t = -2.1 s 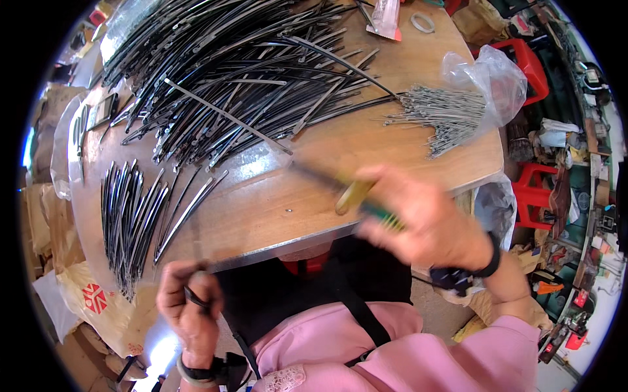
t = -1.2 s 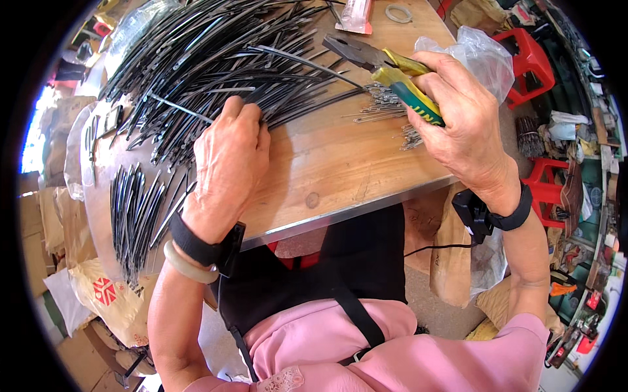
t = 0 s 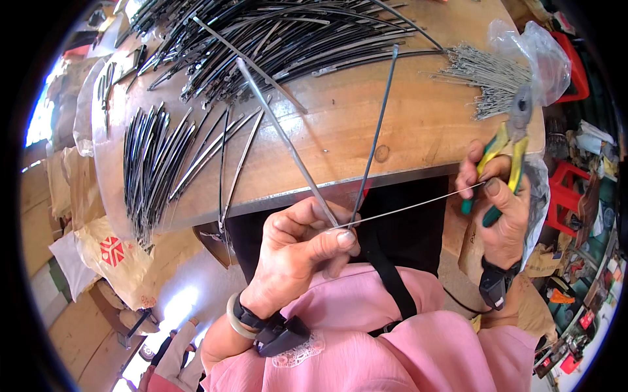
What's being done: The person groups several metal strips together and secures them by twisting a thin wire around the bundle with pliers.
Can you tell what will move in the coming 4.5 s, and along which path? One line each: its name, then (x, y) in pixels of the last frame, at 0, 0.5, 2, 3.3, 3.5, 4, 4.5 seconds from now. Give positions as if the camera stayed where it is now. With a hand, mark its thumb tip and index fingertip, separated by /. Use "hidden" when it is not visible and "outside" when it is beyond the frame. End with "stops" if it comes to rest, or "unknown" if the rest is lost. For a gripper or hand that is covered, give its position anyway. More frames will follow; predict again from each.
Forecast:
yellow and green pliers: (512, 135) (441, 165) (392, 199) (405, 113) (483, 32) (412, 65) (423, 44)
hinged pair of metal strips: (319, 181) (335, 190) (339, 230) (194, 162) (196, 163) (201, 164) (201, 164)
thin wire: (412, 206) (389, 211) hidden hidden hidden hidden hidden
left hand: (351, 238)/(353, 217) (351, 244)/(346, 246) (318, 224)/(317, 216) (184, 186)/(173, 162) (269, 143)/(262, 111) (331, 87)/(327, 78) (322, 80)/(317, 73)
right hand: (494, 188)/(489, 177) (435, 195)/(445, 173) (401, 251)/(399, 214) (407, 158)/(413, 155) (466, 85)/(457, 93) (455, 86)/(450, 75) (482, 79)/(470, 59)

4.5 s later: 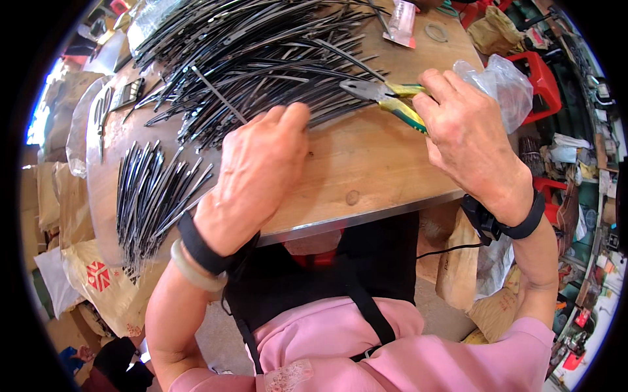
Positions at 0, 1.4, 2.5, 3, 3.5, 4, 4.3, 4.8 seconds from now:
yellow and green pliers: (387, 97) (471, 176) (323, 243) (368, 235) (324, 242) (308, 221) (376, 107) (368, 89)
hinged pair of metal strips: (322, 111) (291, 229) (302, 237) (320, 266) (285, 247) (231, 245) (206, 215) (208, 218)
thin wire: hidden (377, 233) (308, 293) hidden hidden hidden hidden hidden
left hand: (299, 135)/(295, 129) (321, 267)/(319, 254) (324, 269)/(331, 261) (301, 252)/(308, 252) (278, 245)/(281, 248) (231, 240)/(232, 244) (168, 225)/(166, 215) (242, 166)/(240, 155)
right hand: (440, 123)/(429, 107) (437, 220)/(439, 208) (369, 250)/(356, 236) (376, 272)/(371, 242) (355, 274)/(354, 250) (344, 247)/(336, 219) (412, 128)/(406, 115) (416, 116)/(412, 104)

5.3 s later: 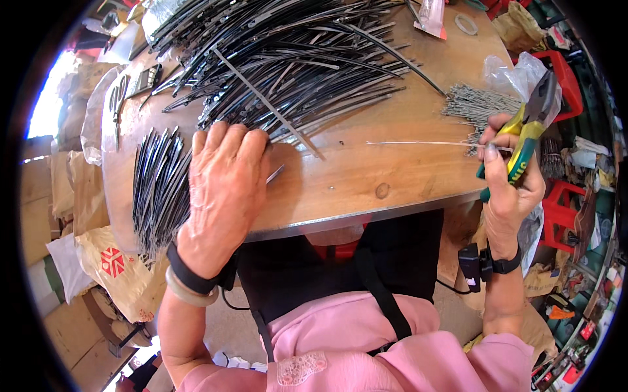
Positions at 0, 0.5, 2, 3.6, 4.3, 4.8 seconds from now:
yellow and green pliers: (525, 125) (500, 148) (393, 224) (377, 240) (435, 107) (493, 76)
hinged pair of metal strips: (289, 135) (235, 229) (322, 236) (348, 268) (236, 207) hidden
thin wire: (427, 143) (401, 217) (366, 257) hidden hidden hidden
left hand: (256, 155)/(261, 143) (237, 287)/(240, 249) (342, 275)/(345, 271) (314, 252)/(321, 241) (195, 222)/(176, 195) (236, 182)/(230, 157)
right hand: (487, 150)/(490, 141) (490, 190)/(484, 172) (400, 249)/(397, 235) (388, 279)/(384, 250) (418, 155)/(427, 148) (473, 114)/(474, 106)

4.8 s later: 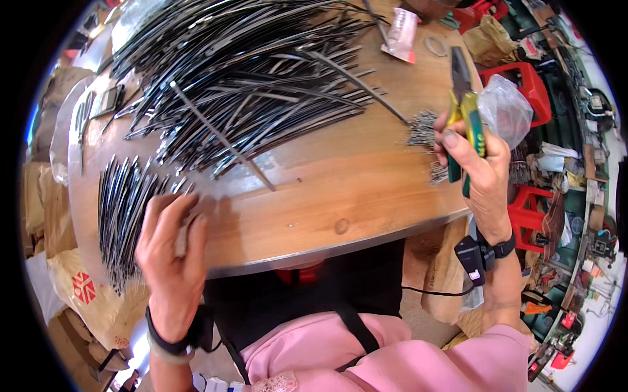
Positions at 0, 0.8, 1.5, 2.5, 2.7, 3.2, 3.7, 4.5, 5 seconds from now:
yellow and green pliers: (464, 104) (442, 111) (499, 179) (354, 245) (334, 250) (347, 267) (385, 246) (321, 288) (299, 258)
hinged pair of metal strips: hidden (220, 207) (283, 234) (323, 264) (321, 270) (315, 283) (281, 265) (291, 286) (239, 249)
thin wire: hidden hidden (396, 246) (336, 283) (331, 286) (305, 317) hidden hidden hidden
left hand: (198, 218)/(190, 193) (188, 250)/(191, 248) (320, 293)/(322, 277) (318, 312)/(318, 307) (316, 313)/(317, 309) (305, 299)/(317, 276) (297, 279)/(305, 278) (275, 283)/(276, 281) (242, 257)/(242, 258)
right hand: (441, 143)/(441, 134) (462, 152)/(469, 140) (489, 220)/(480, 198) (372, 268)/(371, 254) (369, 271)/(366, 256) (375, 277)/(369, 265) (370, 273)/(377, 256) (346, 308)/(347, 287) (332, 290)/(333, 260)

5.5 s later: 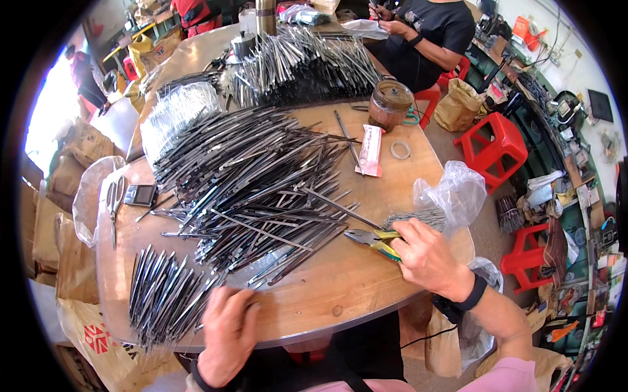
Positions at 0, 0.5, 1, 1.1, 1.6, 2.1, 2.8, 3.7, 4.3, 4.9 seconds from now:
yellow and green pliers: (379, 241) (374, 234) (440, 246) (453, 246) (432, 267) (339, 303) (319, 331) (303, 329) (350, 251) (437, 225)
hinged pair of metal strips: hidden (275, 262) (280, 303) (279, 319) (297, 324) (278, 328) (301, 321) (263, 329) hidden hidden
thin wire: hidden hidden (381, 272) (394, 273) (353, 326) (321, 336) hidden hidden hidden hidden
left hand: (255, 308)/(249, 292) (265, 274)/(261, 272) (242, 338)/(241, 329) (253, 361)/(254, 346) (319, 356)/(323, 340) (304, 360)/(303, 352) (315, 345)/(320, 344) (264, 334)/(264, 337) (244, 307)/(241, 297) (245, 276)/(242, 269)
right hand: (404, 252)/(404, 247) (402, 248)/(400, 242) (425, 269)/(427, 263) (436, 270)/(436, 264) (425, 303)/(418, 294) (350, 320)/(349, 304) (348, 331)/(342, 323) (335, 352)/(333, 330) (381, 262)/(382, 252) (403, 255)/(409, 246)

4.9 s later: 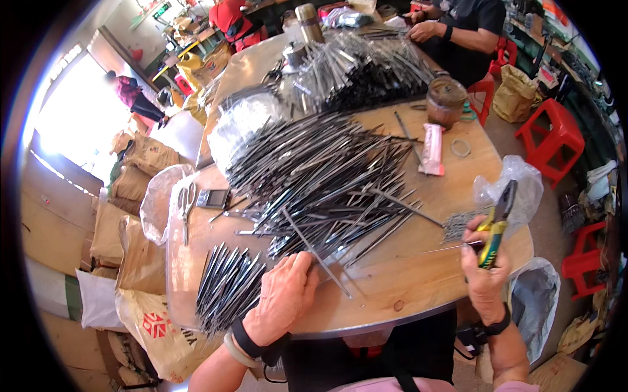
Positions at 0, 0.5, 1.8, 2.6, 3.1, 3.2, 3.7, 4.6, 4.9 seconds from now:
yellow and green pliers: (496, 221) (483, 233) (470, 267) (379, 319) (420, 311) (411, 322) (359, 329) (418, 231) (416, 226)
hinged pair of metal strips: hidden (304, 260) (341, 323) (351, 333) (363, 317) (373, 339) (330, 328) hidden hidden
thin wire: (444, 248) (429, 280) (399, 330) (356, 358) hidden hidden hidden hidden hidden
left hand: (316, 268)/(314, 261) (300, 279)/(300, 264) (364, 352)/(364, 343) (363, 342)/(372, 332) (360, 328)/(368, 327) (360, 333)/(366, 328) (324, 326)/(323, 326) (330, 298)/(333, 285) (347, 271)/(343, 258)
right hand: (464, 251)/(469, 242) (481, 259)/(476, 251) (444, 309)/(447, 298) (412, 328)/(403, 318) (416, 338)/(416, 320) (417, 348)/(413, 328) (381, 353)/(378, 334) (447, 243)/(443, 237) (445, 238)/(442, 231)

